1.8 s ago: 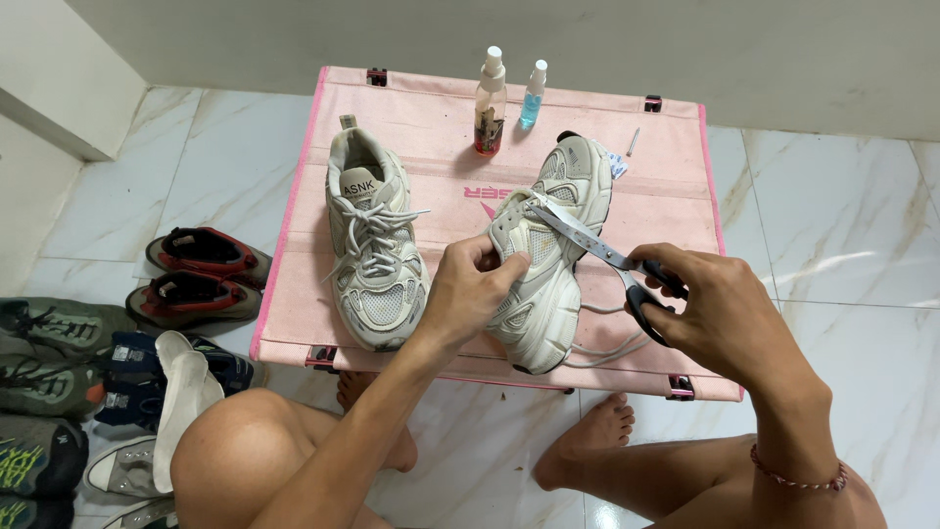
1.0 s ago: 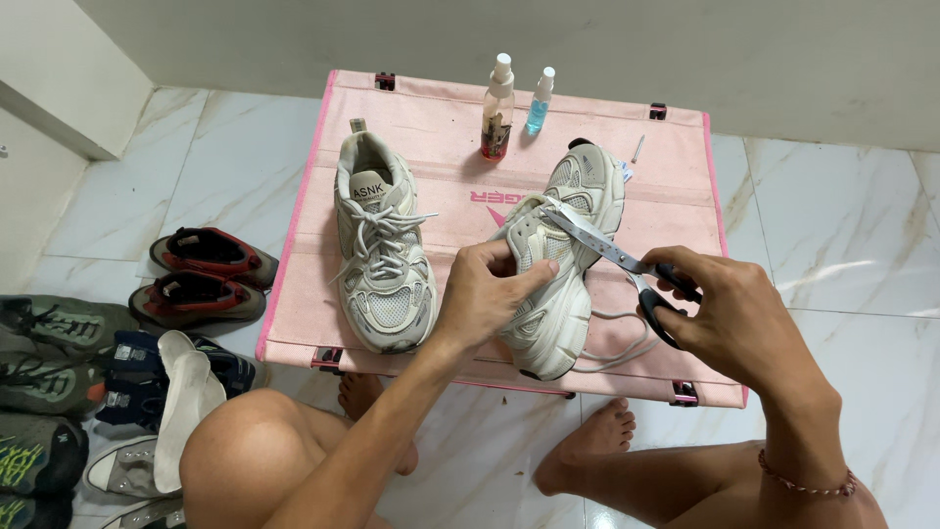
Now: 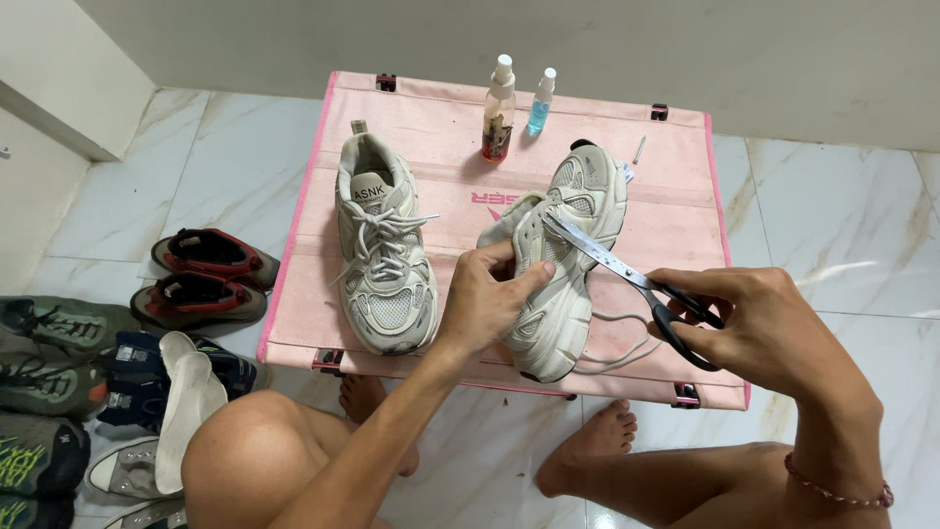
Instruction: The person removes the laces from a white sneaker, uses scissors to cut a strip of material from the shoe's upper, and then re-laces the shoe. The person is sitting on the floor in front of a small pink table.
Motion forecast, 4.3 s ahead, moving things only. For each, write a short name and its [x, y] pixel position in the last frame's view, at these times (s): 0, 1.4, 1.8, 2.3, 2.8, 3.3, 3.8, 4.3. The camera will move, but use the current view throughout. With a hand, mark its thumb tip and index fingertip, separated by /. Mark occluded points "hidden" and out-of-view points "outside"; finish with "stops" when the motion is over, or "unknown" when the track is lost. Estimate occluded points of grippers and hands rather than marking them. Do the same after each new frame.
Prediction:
black-handled scissors: [637, 279] [659, 259] [666, 255] [659, 256] [645, 282] [648, 296] [647, 300] [646, 290]
left hand: [550, 267]/[541, 278] [546, 265]/[536, 275] [545, 265]/[538, 274] [548, 266]/[542, 271] [545, 263]/[537, 272] [543, 259]/[543, 261] [528, 273]/[510, 282] [537, 282]/[515, 284]
right hand: [666, 322]/[646, 291] [685, 305]/[674, 279] [685, 297]/[680, 267] [678, 302]/[673, 277] [679, 323]/[655, 292] [687, 335]/[656, 296] [684, 341]/[641, 293] [677, 330]/[658, 290]

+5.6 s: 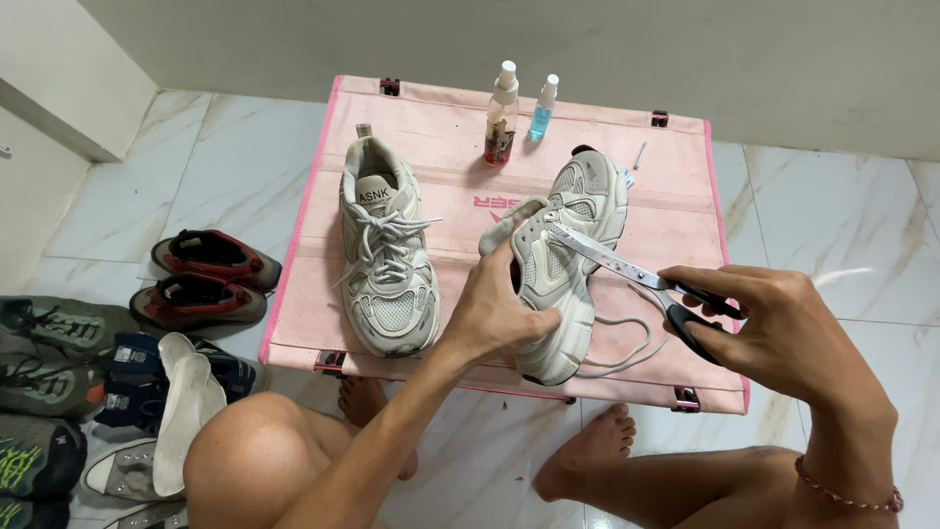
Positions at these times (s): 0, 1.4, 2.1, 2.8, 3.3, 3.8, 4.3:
white sneaker: [564, 266] [513, 239] [507, 251] [520, 271] [523, 274] [525, 261] [533, 258]
black-handled scissors: [651, 281] [666, 266] [668, 257] [668, 262] [696, 270] stops
left hand: [548, 306]/[549, 218] [527, 299]/[514, 261] [561, 316]/[559, 244] [527, 293]/[537, 244] [509, 254]/[531, 224] [511, 270]/[543, 255] [523, 255]/[540, 268]
right hand: [677, 323]/[661, 281] [685, 307]/[682, 308] [705, 293]/[675, 266] [663, 291]/[661, 257] [582, 280]/[589, 258] [568, 274]/[562, 249] [592, 272]/[578, 242]

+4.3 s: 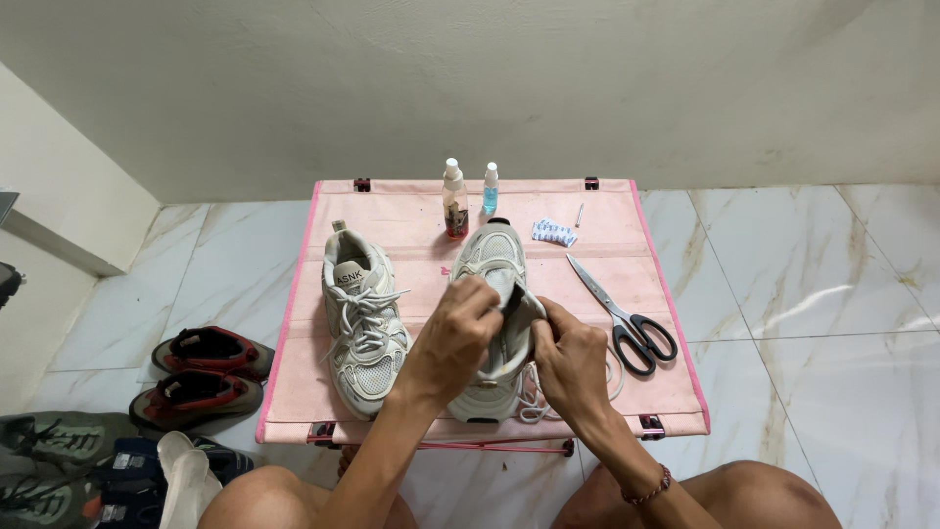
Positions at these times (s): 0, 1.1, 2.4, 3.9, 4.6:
white sneaker: [489, 317] [482, 315] [513, 335] [489, 322] [490, 315]
white shoelace: [535, 403] [535, 403] [535, 403] [555, 399] [533, 394]
left hand: [481, 317]/[497, 326] [530, 342]/[513, 336] [495, 306]/[503, 309] [471, 319]/[454, 281] [480, 316]/[497, 301]
right hand: [537, 323]/[524, 300] [549, 325]/[524, 319] [557, 316]/[541, 316] [595, 343]/[599, 336] [544, 311]/[548, 308]

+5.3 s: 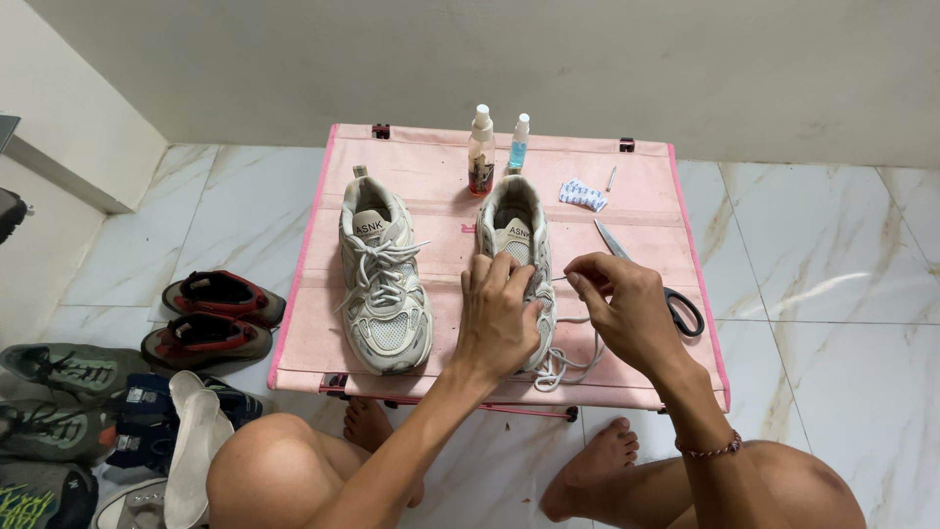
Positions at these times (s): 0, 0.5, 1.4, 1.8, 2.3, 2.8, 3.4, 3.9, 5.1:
white sneaker: [514, 275] [535, 259] [541, 275] [540, 272] [542, 271] [541, 278] stops
white shoelace: [561, 363] [552, 357] [546, 358] [549, 360] [549, 356] [544, 357] [541, 362] [540, 357] [534, 362]
left hand: [538, 306]/[533, 276] [502, 290]/[531, 276] [511, 294]/[528, 306] [514, 298]/[527, 302] [534, 289]/[533, 271] [456, 232]/[457, 231] [491, 280]/[454, 244] [478, 250]/[450, 240] [503, 215]/[481, 219]
right hand: [571, 276]/[565, 271] [604, 253]/[599, 251] [578, 290]/[584, 278] [548, 285]/[552, 269] [538, 275]/[534, 265] [546, 288]/[534, 286] [523, 327]/[505, 321] [550, 321]/[526, 313] [539, 321]/[525, 324]

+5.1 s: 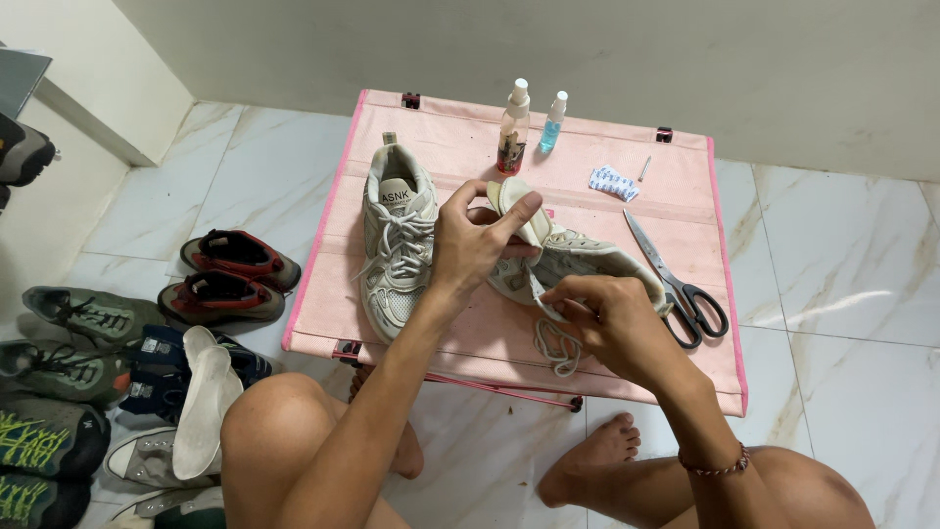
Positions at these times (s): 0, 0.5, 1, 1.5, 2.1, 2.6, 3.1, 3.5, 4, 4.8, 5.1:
left hand: [537, 194]/[511, 197] [528, 192]/[505, 203] [505, 196]/[493, 199] [531, 200]/[507, 206] [513, 197]/[520, 189] [483, 199]/[488, 190] [515, 229]/[495, 205] [500, 227]/[483, 210] [494, 238]/[478, 222] [502, 212]/[487, 199] [509, 214]/[468, 203]
right hand: [560, 307]/[546, 309] [564, 316]/[541, 323] [567, 321]/[535, 318] [579, 320]/[535, 312] [542, 281]/[540, 264] [548, 290]/[530, 259] [544, 293]/[529, 264] [570, 287]/[555, 278] [548, 275]/[542, 270] [555, 269]/[536, 269] [544, 263]/[531, 259]

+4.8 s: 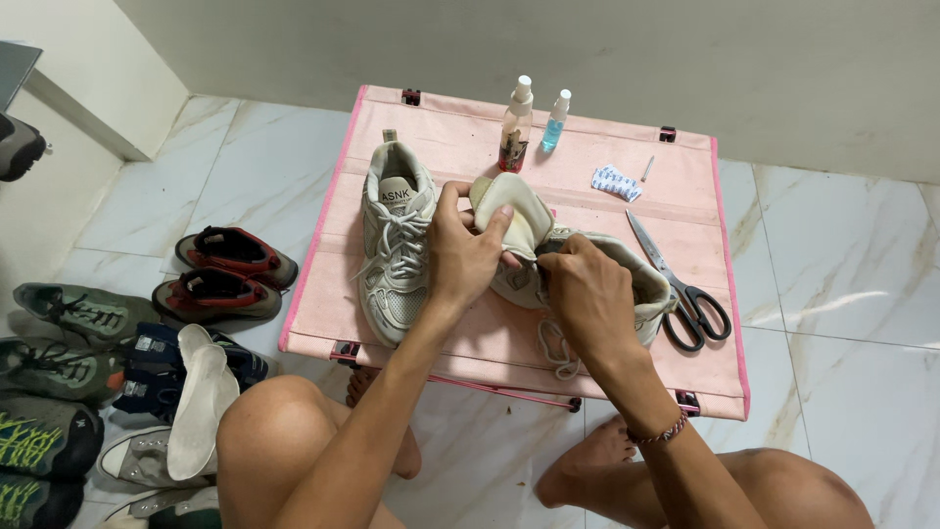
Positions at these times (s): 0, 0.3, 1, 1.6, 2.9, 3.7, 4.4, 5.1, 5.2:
white sneaker: [573, 270] [571, 268] [570, 268] [569, 266] [570, 268] [569, 267] [574, 272] [585, 257] [588, 255]
white shoelace: [558, 350] [558, 346] [560, 347] [559, 347] [560, 347] [560, 347] [560, 337] [593, 320] [596, 320]
left hand: [504, 210]/[488, 196] [511, 212]/[468, 200] [519, 235]/[482, 207] [515, 241]/[516, 244] [509, 259]/[523, 260] [515, 259]/[525, 263] [486, 206]/[499, 210] [473, 213]/[473, 201] [471, 228]/[490, 188]
right hand: [557, 268]/[537, 268] [546, 262]/[533, 257] [546, 266]/[526, 256] [546, 269]/[525, 254] [545, 267]/[528, 255] [544, 267]/[531, 252] [567, 274]/[556, 252] [624, 247]/[619, 233] [625, 245]/[622, 227]

